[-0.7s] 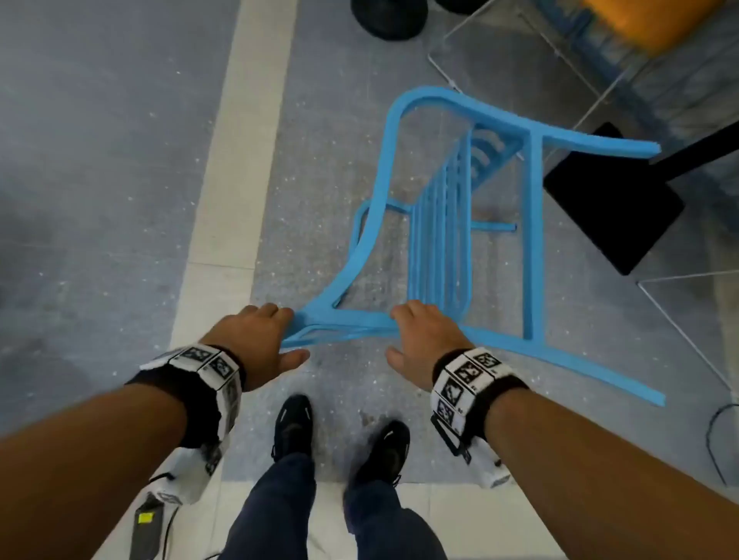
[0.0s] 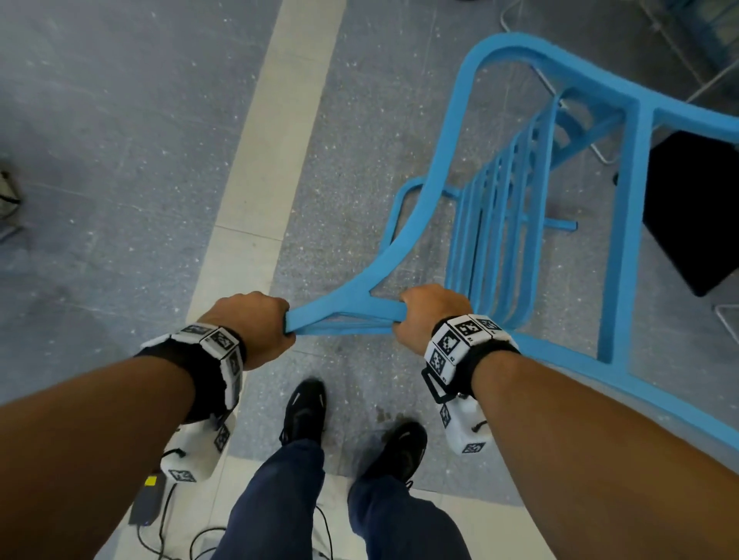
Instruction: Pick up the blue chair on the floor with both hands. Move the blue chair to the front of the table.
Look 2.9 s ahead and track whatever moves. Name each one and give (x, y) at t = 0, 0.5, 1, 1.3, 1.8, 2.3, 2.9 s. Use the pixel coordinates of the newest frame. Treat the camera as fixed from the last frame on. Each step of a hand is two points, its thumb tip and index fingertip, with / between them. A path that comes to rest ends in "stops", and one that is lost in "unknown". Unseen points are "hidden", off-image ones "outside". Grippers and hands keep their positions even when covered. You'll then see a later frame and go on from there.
blue slatted armchair: (497, 225) (714, 223) outside outside outside outside outside
left hand: (295, 329)/(281, 326) (368, 298)/(341, 277) unknown
right hand: (398, 323)/(404, 321) (529, 326)/(538, 322) outside outside outside outside outside

